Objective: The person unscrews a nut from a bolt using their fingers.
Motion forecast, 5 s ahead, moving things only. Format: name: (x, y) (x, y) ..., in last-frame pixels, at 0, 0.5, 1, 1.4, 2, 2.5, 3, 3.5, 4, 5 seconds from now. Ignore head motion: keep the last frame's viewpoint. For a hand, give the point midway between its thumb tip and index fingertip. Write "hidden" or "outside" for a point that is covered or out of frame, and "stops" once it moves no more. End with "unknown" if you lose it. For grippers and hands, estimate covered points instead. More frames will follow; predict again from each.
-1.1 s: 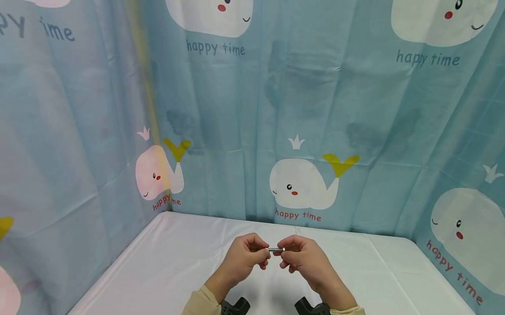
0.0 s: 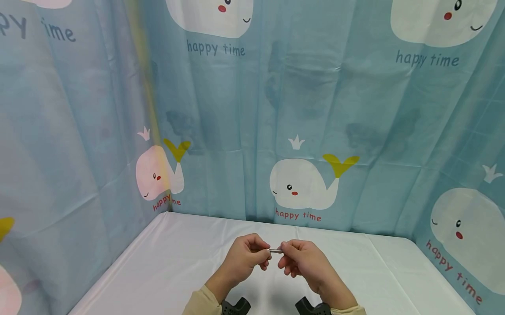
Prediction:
silver metal bolt: (275, 250) (273, 249) (274, 250) (273, 249) (274, 250) (273, 249) (274, 250) (274, 249) (258, 246) (258, 275)
small metal nut: (281, 250) (280, 249) (281, 249) (282, 249) (282, 249) (282, 249) (283, 249) (285, 249) (304, 236) hidden
left hand: (265, 253) (264, 252) (264, 253) (264, 252) (264, 252) (264, 252) (263, 253) (263, 252) (248, 251) (246, 277)
right hand: (274, 250) (273, 250) (273, 248) (274, 249) (276, 248) (275, 245) (275, 247) (278, 246) (299, 238) (309, 274)

